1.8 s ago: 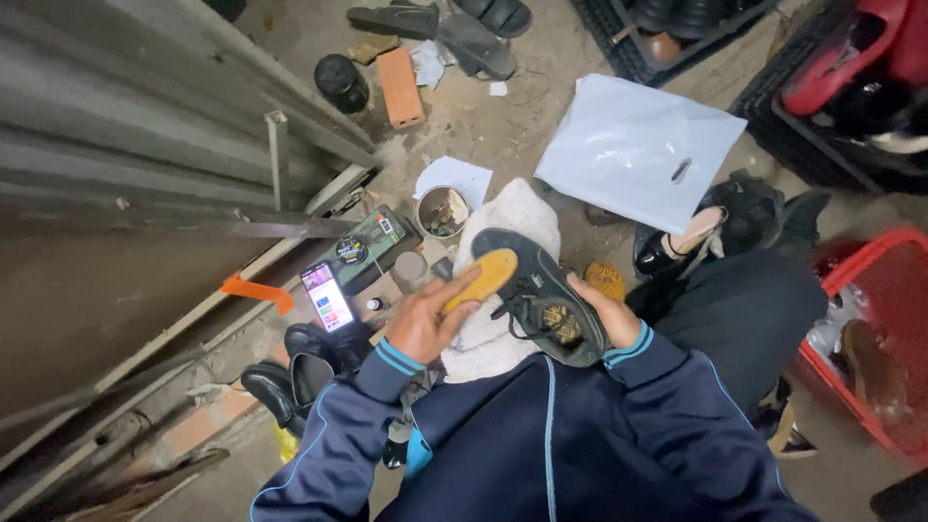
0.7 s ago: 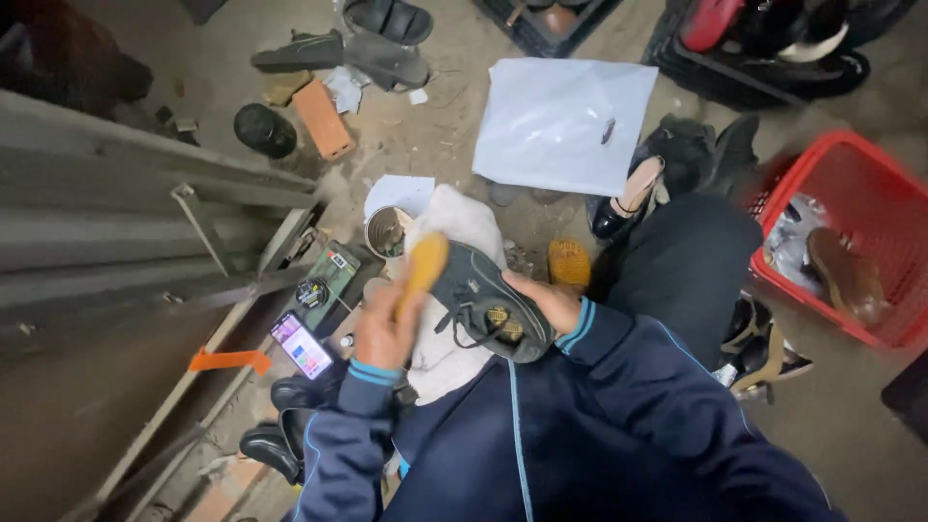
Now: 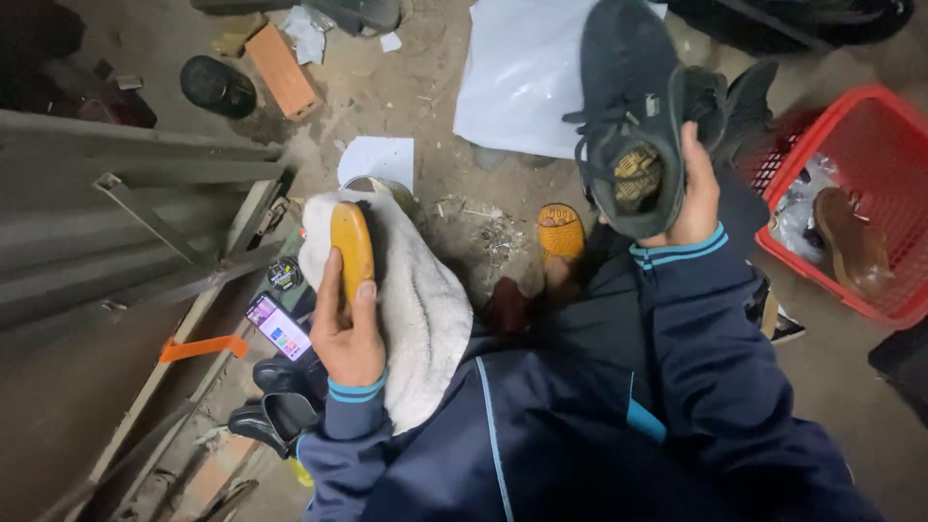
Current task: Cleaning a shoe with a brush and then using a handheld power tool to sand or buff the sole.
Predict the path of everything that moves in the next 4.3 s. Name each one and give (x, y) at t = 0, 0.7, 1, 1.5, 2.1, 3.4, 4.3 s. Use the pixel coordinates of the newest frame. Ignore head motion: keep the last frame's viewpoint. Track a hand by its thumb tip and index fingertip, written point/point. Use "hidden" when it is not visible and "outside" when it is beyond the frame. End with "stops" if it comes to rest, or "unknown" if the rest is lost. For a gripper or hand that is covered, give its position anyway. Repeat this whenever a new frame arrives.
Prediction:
black sneaker: (632, 116) (576, 149) (599, 108) (571, 117) (475, 204) (453, 232) (490, 235)
wooden shoe brush: (352, 257) (332, 224) (330, 216) (333, 211) (282, 211) (300, 255) (354, 187)
left hand: (364, 282)/(331, 252) (336, 271)/(306, 240) (341, 272)/(309, 244) (350, 271)/(301, 242) (314, 256)/(277, 229) (360, 257)/(331, 230) (373, 211)/(376, 214)
right hand: (685, 132)/(630, 116) (636, 144)/(585, 148) (651, 129)/(604, 112) (616, 145)/(590, 122) (527, 177)/(500, 189) (479, 225)/(475, 215) (537, 230)/(513, 252)

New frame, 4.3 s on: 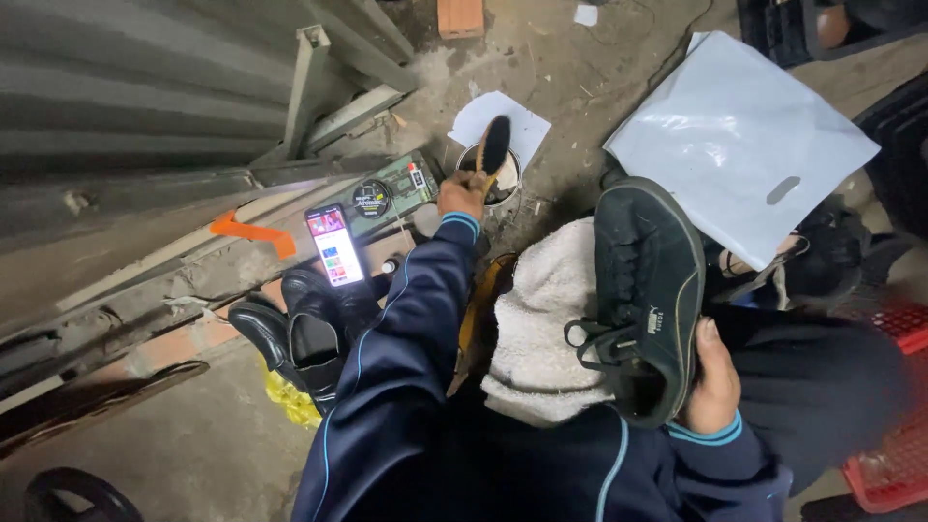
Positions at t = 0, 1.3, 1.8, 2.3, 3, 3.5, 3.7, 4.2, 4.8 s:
black sneaker: (648, 297) (658, 285) (615, 295) (627, 325) (624, 309) (643, 322) (646, 316) (640, 321) (647, 326)
wooden shoe brush: (492, 154) (504, 177) stops
gray rubber mallet: hidden (468, 272) (535, 289) (619, 272) (603, 258) (605, 263) (583, 249) (568, 266) (563, 259)
left hand: (478, 177)/(477, 181) (470, 292)/(458, 282) (517, 319)/(522, 304) (593, 305)/(574, 317) (580, 291)/(567, 288) (576, 292)/(574, 288) (573, 299)/(575, 270) (559, 313)/(563, 314) (539, 287)/(540, 310)
right hand: (709, 323)/(665, 326) (718, 310)/(667, 290) (654, 314)/(649, 287) (652, 313)/(650, 281) (612, 278)/(637, 231) (636, 293)/(655, 247) (649, 300)/(666, 256) (646, 314)/(658, 270) (652, 322)/(665, 283)

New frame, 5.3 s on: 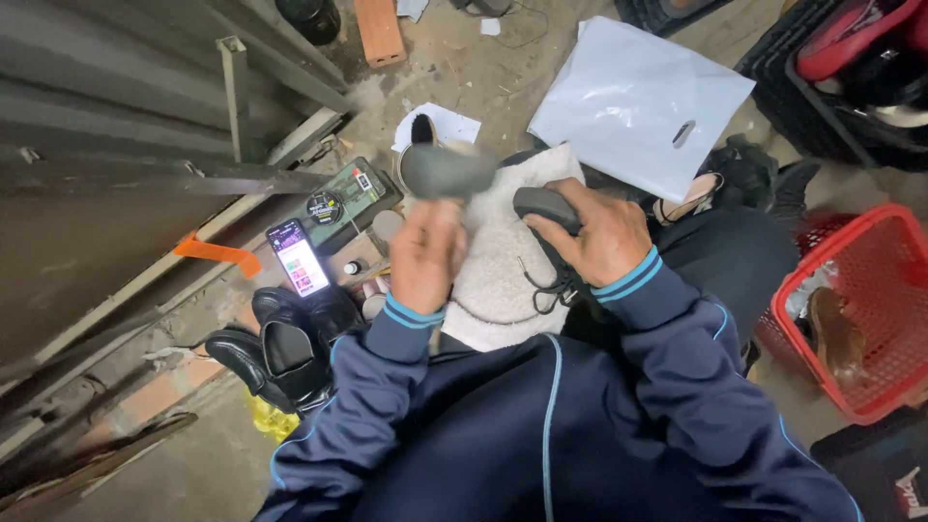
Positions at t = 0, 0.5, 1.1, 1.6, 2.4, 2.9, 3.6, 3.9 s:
black sneaker: (558, 232) (567, 230) (581, 206) (626, 224) (625, 251) (602, 259) (583, 247) (572, 247)
gray rubber mallet: (447, 171) (455, 170) (475, 162) (495, 184) (515, 189) (525, 177) (510, 149) (467, 156)
left hand: (451, 210)/(461, 234) (456, 210)/(474, 233) (455, 210)/(479, 241) (524, 251)/(524, 279) (526, 247)/(520, 281) (523, 236)/(519, 239) (490, 199)/(495, 186) (468, 211)/(464, 238)
right hand: (534, 218)/(547, 194) (544, 219)/(559, 192) (581, 202)/(595, 139) (645, 244)/(651, 182) (646, 286)/(656, 221) (641, 301)/(645, 240) (608, 287)/(618, 221) (609, 285)/(613, 233)

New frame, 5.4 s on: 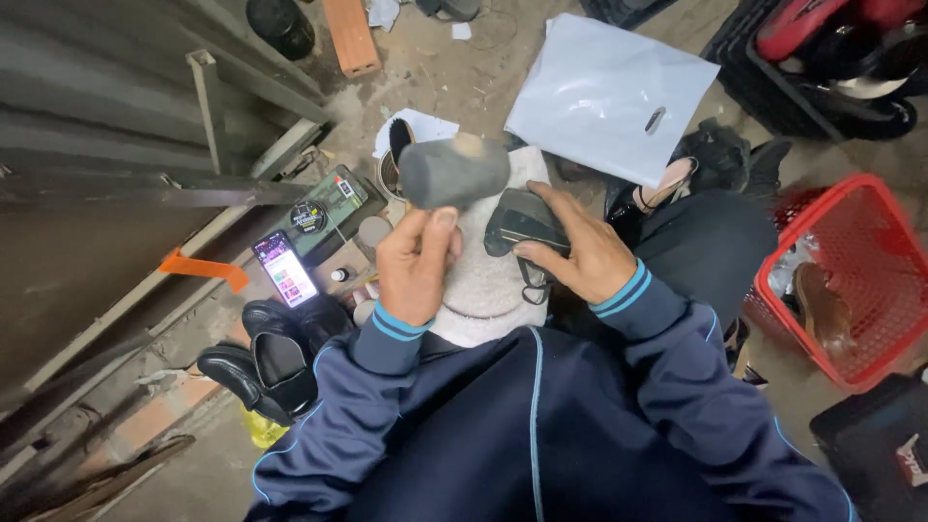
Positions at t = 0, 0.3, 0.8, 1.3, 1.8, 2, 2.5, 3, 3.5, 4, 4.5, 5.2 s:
black sneaker: (526, 228) (522, 235) (528, 227) (536, 223) (551, 206) (546, 226) (633, 227) (636, 222) (632, 215) (621, 220) (616, 249) (587, 237)
gray rubber mallet: (454, 171) (453, 176) (418, 146) (479, 184) (430, 158) (482, 177) (541, 194) (544, 195) (532, 176) (462, 162) (510, 182) (437, 181)
left hand: (460, 216)/(468, 240) (451, 215)/(462, 241) (429, 191)/(447, 211) (457, 210)/(473, 214) (414, 207)/(423, 252) (448, 222)/(448, 238) (510, 239)/(511, 255) (517, 230)/(521, 238) (504, 211)/(497, 229) (471, 208)/(481, 198) (480, 226)/(487, 226) (436, 233)/(438, 249)
right hand: (519, 248)/(531, 183) (516, 254)/(529, 193) (525, 243)/(528, 185) (524, 251)/(530, 175) (569, 253)/(578, 140) (565, 269)/(574, 156) (650, 279)/(665, 159) (675, 240)/(677, 176) (679, 237)/(682, 172) (683, 246)/(685, 169) (670, 250)/(672, 210) (644, 240)/(640, 218)

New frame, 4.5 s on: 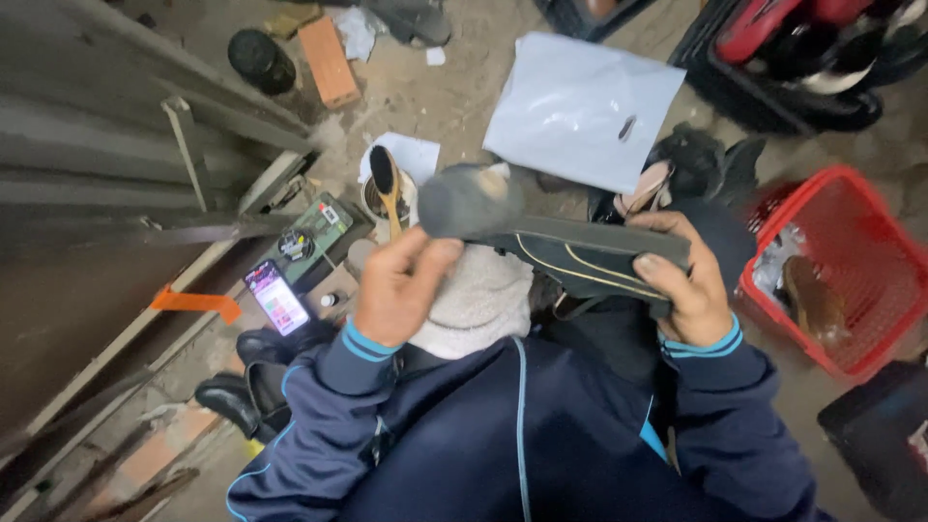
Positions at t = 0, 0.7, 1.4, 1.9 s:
black sneaker: (583, 258) (557, 248) (574, 252) (576, 257)
gray rubber mallet: (471, 202) (405, 204) (448, 227) (448, 228)
left hand: (445, 245)/(453, 245) (408, 255)/(411, 270) (432, 263)/(436, 263) (439, 266)/(445, 239)
right hand: (633, 256)/(634, 216) (611, 247)/(607, 226) (626, 257)/(612, 236) (624, 250)/(631, 232)

